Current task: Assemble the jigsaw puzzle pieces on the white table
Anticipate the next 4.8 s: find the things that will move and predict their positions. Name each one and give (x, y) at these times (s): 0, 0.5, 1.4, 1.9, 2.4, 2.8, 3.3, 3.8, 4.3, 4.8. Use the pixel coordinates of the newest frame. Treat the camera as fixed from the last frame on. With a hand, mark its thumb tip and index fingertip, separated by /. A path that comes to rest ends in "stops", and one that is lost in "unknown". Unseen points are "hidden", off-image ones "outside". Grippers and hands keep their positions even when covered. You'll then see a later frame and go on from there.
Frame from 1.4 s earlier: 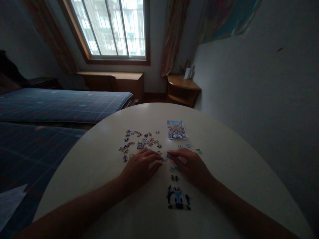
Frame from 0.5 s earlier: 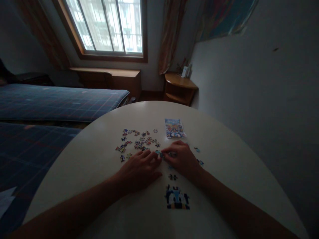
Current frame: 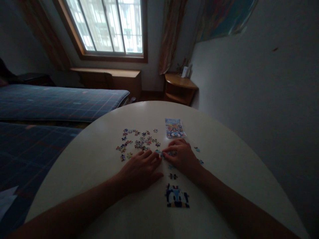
light blue puzzle piece: (159, 156) (160, 154) (163, 153) stops
light blue puzzle piece: (160, 154) (163, 154) (165, 153) stops
left hand: (162, 175)/(160, 162) (162, 174)/(163, 160) (161, 171)/(165, 157) (159, 170)/(165, 157) (162, 156)/(163, 157) (161, 154)/(163, 151) (160, 152)/(160, 154) (161, 155)/(161, 156) (159, 157)/(163, 157) (159, 155)/(162, 154)
right hand: (163, 153)/(162, 152) (172, 151)/(170, 149) (171, 156)/(166, 153) (170, 155)/(166, 154) (169, 156)/(167, 154) (169, 156)/(166, 153) (169, 155)/(167, 154) (168, 156)/(166, 154) (170, 155)/(167, 155) (171, 158)/(167, 156)

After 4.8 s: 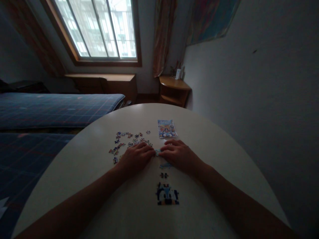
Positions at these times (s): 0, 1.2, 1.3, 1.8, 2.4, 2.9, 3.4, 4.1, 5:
left hand: (151, 155)/(155, 155) (153, 152)/(154, 152) (153, 152)/(154, 152) (155, 156)/(157, 157) (157, 169)/(159, 157) (157, 170)/(161, 156) (156, 167)/(160, 153) (156, 170)/(161, 155) (156, 167)/(161, 156)
right hand: (163, 157)/(159, 156) (164, 158)/(159, 157) (164, 158)/(159, 157) (164, 156)/(161, 156) (169, 155)/(164, 151) (171, 155)/(169, 154) (177, 152)/(175, 149) (170, 148)/(168, 145) (170, 154)/(165, 145)

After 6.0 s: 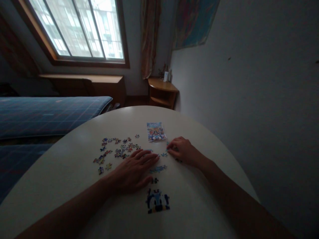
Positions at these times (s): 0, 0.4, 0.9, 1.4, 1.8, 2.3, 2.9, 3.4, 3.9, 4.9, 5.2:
light blue puzzle piece: (168, 149) (165, 149) (158, 149) (155, 150) (162, 151) (165, 150) (165, 150) (165, 150) hidden hidden hidden
light blue puzzle piece: hidden hidden hidden hidden hidden (172, 144) (171, 145) (174, 148) (159, 147) (154, 150) (154, 151)
left hand: (151, 178)/(161, 160) (152, 179)/(161, 162) (152, 180)/(162, 162) (149, 175)/(157, 161) (149, 174)/(157, 162) (150, 180)/(161, 165) (150, 176)/(158, 163) (150, 175)/(158, 161) (149, 172)/(156, 161) stops
right hand: (169, 152)/(167, 150) (168, 151)/(166, 151) (161, 148)/(159, 148) (157, 148)/(153, 150) (165, 148)/(161, 148) (169, 145)/(168, 142) (172, 148)/(168, 142) (174, 151)/(173, 149) (162, 146)/(160, 146) (156, 152)/(154, 150) (155, 153)/(155, 150)

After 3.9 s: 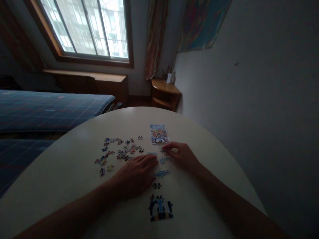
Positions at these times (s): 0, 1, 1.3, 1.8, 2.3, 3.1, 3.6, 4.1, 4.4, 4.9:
light blue puzzle piece: (164, 160) (164, 160) (164, 160) (164, 160) (164, 160) (163, 161) (161, 157) (159, 156) (160, 156) (162, 155)
light blue puzzle piece: (162, 150) (157, 154) (157, 155) (157, 155) (168, 153) stops
right hand: (165, 149)/(163, 150) (159, 155)/(157, 153) (158, 157)/(158, 154) (159, 156)/(157, 154) (169, 160)/(166, 157) (163, 163)/(162, 160) (162, 160)/(161, 157) (162, 157)/(157, 154) (164, 157)/(157, 154) (166, 155)/(160, 151)

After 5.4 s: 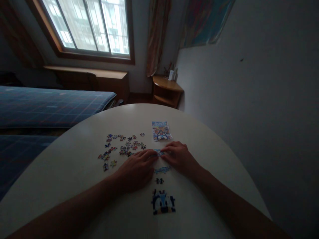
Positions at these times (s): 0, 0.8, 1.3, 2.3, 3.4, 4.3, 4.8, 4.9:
light blue puzzle piece: (161, 153) (161, 153) (162, 154) (161, 154) (168, 157) stops
light blue puzzle piece: (171, 149) (171, 149) (171, 149) (171, 149) (171, 149) (172, 149) (161, 152) (162, 152)
right hand: (162, 156)/(160, 152) (162, 157)/(160, 150) (163, 156)/(162, 153) (162, 157)/(161, 153) (175, 158)/(175, 155) (174, 157)/(174, 156) (164, 153)/(162, 152) (164, 154)/(162, 153)

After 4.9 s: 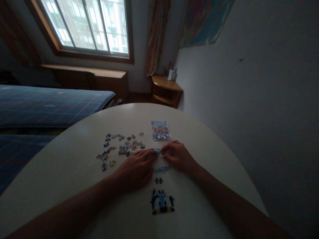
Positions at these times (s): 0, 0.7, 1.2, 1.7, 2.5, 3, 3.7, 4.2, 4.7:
light blue puzzle piece: (161, 151) (161, 151) hidden hidden hidden hidden (170, 148) (167, 152) (164, 152)
left hand: (150, 168)/(160, 159) (150, 169)/(161, 157) (152, 173)/(163, 157) stops
right hand: (164, 153)/(161, 152) (165, 154)/(162, 154) (164, 156)/(161, 155) (168, 160)/(169, 154) (170, 160)/(167, 156) (169, 157)/(167, 154) (174, 150)/(172, 148) (171, 154)/(169, 151) (168, 153)/(166, 151)

